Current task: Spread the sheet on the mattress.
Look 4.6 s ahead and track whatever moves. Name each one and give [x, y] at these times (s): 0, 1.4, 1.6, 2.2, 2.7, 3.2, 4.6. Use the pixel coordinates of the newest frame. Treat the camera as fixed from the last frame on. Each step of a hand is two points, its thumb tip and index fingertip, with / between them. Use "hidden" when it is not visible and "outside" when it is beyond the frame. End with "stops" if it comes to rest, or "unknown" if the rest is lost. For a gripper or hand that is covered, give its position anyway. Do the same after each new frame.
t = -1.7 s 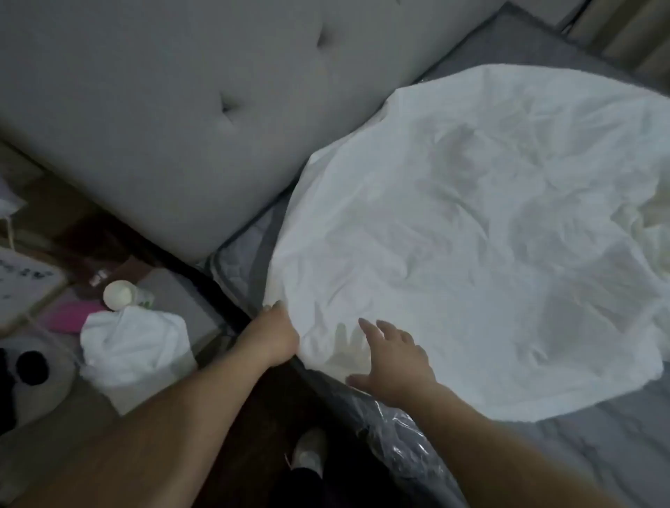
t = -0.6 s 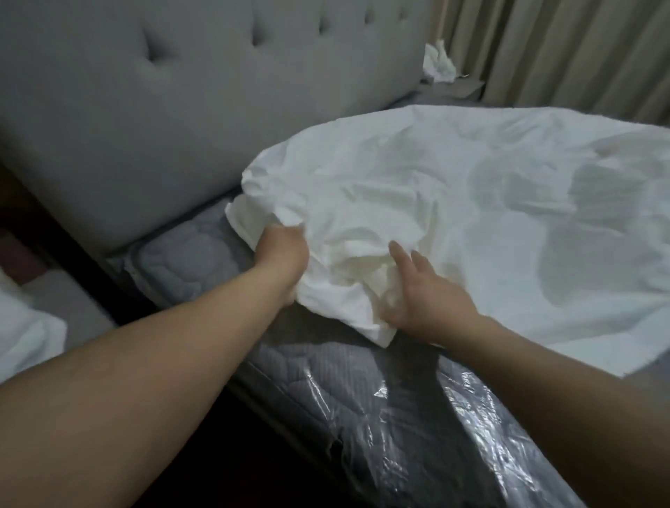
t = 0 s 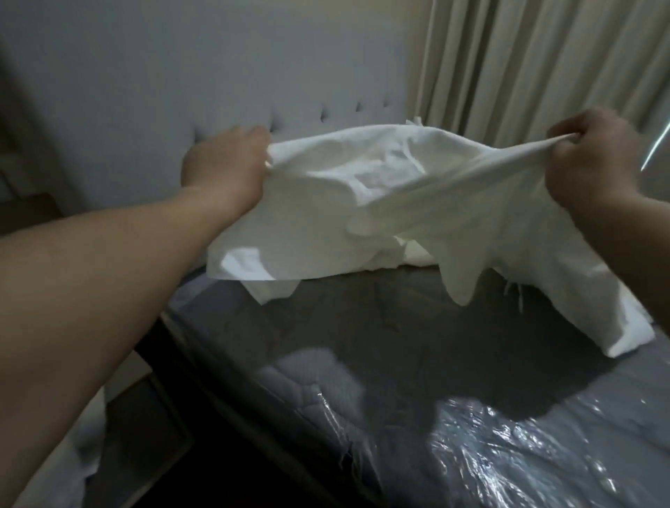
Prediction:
white bed sheet: [419, 204] [399, 220] [395, 204] [410, 288] [393, 288] [367, 271] [340, 308]
left hand: [248, 161]/[258, 147] [298, 265]/[303, 275] [349, 237]/[371, 249] [283, 208]/[291, 231] [193, 234]/[187, 243] [211, 331]/[205, 337] [236, 343]/[205, 330]
right hand: [571, 143]/[547, 135] [445, 130]/[420, 122] [455, 106]/[431, 96] [475, 175]/[474, 205] [388, 348]/[396, 353] [287, 340]/[297, 360] [247, 356]/[260, 344]

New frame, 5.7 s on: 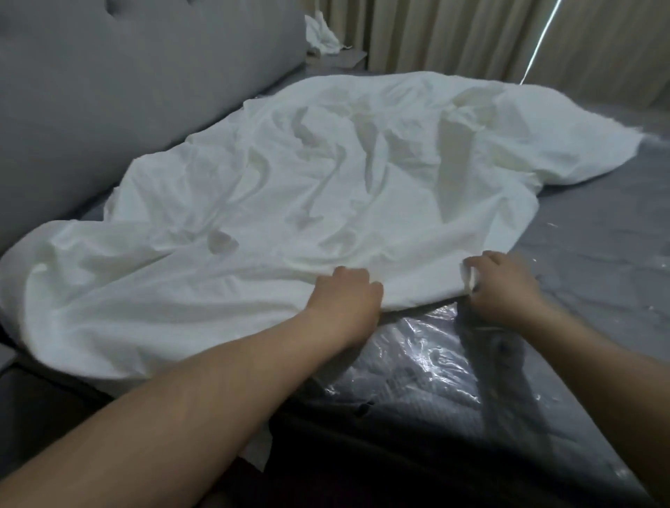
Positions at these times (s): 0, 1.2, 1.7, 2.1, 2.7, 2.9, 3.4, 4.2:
white bed sheet: [335, 199] [387, 184] [376, 220] [420, 168] [499, 263] [442, 294] [424, 285] [523, 265]
left hand: [371, 308]/[369, 290] [370, 209]/[371, 181] [459, 349]/[448, 335] [419, 204]/[416, 209] [575, 306]/[525, 322] outside/[634, 424] outside/[475, 507] outside
right hand: [470, 290]/[470, 266] [518, 217]/[532, 201] [560, 290]/[594, 293] outside outside outside outside outside/[652, 310]

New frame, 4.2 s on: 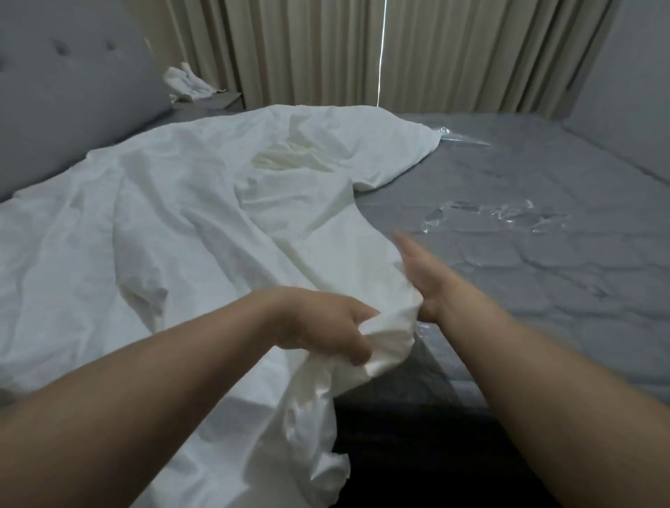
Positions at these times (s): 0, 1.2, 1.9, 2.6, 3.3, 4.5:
white bed sheet: [199, 241] [231, 258] [256, 243] [417, 250] [418, 252] [528, 273]
left hand: [355, 359]/[374, 356] [379, 307]/[373, 306] [435, 274]/[411, 293] [605, 334]/[569, 343] [566, 337]/[544, 342] outside/[665, 380]
right hand: [385, 236]/[357, 258] [460, 298]/[461, 308] [432, 278]/[430, 281] outside [634, 305]/[647, 283] outside

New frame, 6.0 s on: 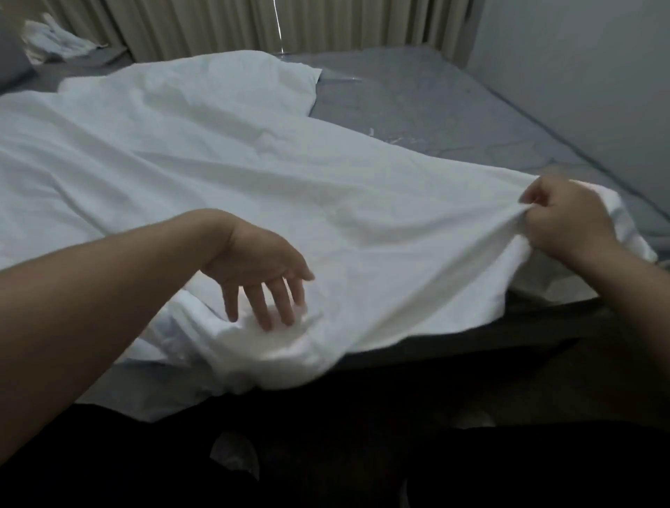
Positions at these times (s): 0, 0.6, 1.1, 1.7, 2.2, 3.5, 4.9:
white bed sheet: [220, 189] [305, 193] [372, 161] [320, 154] [385, 146] [492, 171] [203, 225]
left hand: [303, 286]/[293, 312] [425, 225]/[428, 220] [480, 187]/[497, 164] [469, 181]/[464, 176] [438, 212]/[425, 216] [510, 232]/[497, 226] [417, 223]/[389, 204]
right hand: [535, 214]/[520, 210] [560, 191]/[552, 193] [539, 198]/[531, 203] [448, 185]/[445, 184] [654, 38]/[650, 43] outside [437, 193]/[429, 177]

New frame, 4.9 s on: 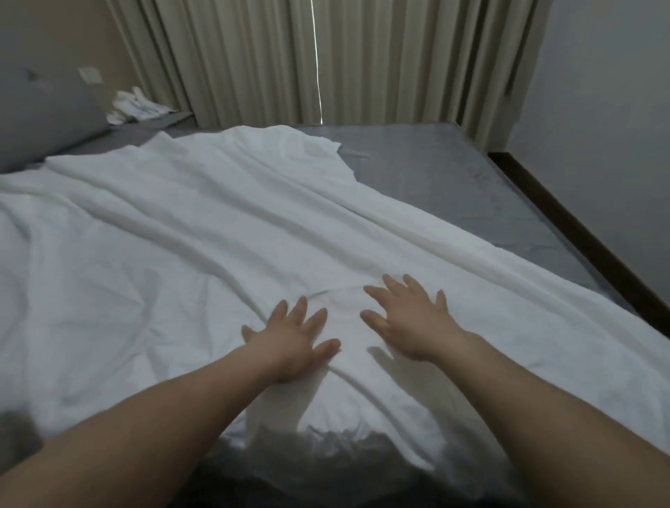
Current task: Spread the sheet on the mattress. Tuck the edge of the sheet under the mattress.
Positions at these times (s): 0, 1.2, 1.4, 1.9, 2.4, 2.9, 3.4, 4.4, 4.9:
left hand: [339, 341]/[324, 307] [134, 257]/[120, 254] outside outside outside [503, 23]/[472, 55] [560, 31]/[521, 58] [431, 80]/[414, 97] [393, 107]/[379, 119]
right hand: [366, 309]/[370, 285] [220, 226]/[236, 209] [73, 179]/[96, 170] outside/[87, 24] outside outside [626, 4]/[611, 23] [445, 52]/[437, 65] [389, 102]/[376, 110]

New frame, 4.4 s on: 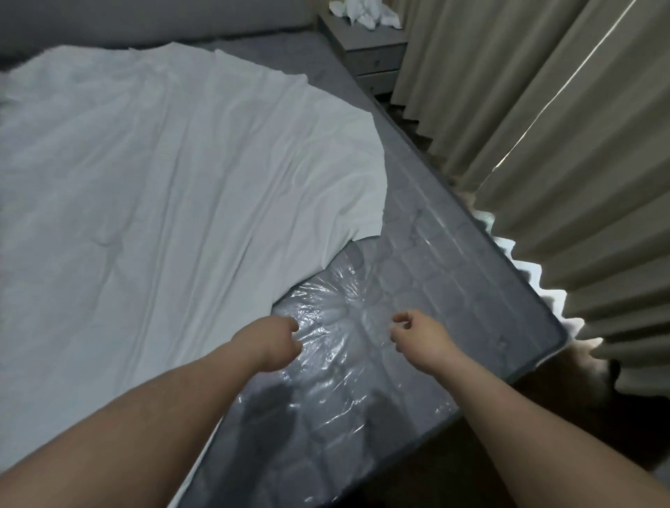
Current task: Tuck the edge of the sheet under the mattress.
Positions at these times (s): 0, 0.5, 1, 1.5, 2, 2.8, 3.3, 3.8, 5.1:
white bed sheet: [157, 209] [157, 209] [261, 227] [302, 205] [342, 214] [366, 267] [326, 300] [312, 294] [357, 319]
left hand: [297, 340]/[294, 326] [365, 285]/[351, 277] [337, 290]/[326, 278] [351, 286]/[341, 275] [426, 290]/[431, 286] [411, 378]/[401, 364] [369, 391]/[356, 382] [360, 430]/[345, 420] [435, 399]/[431, 402]
right hand: [394, 327]/[393, 320] [412, 264]/[408, 252] [381, 249]/[378, 242] [433, 240]/[436, 243] [438, 254]/[432, 257] [449, 327]/[447, 336] [445, 381]/[458, 393] [390, 360]/[379, 353] [456, 342]/[454, 340]

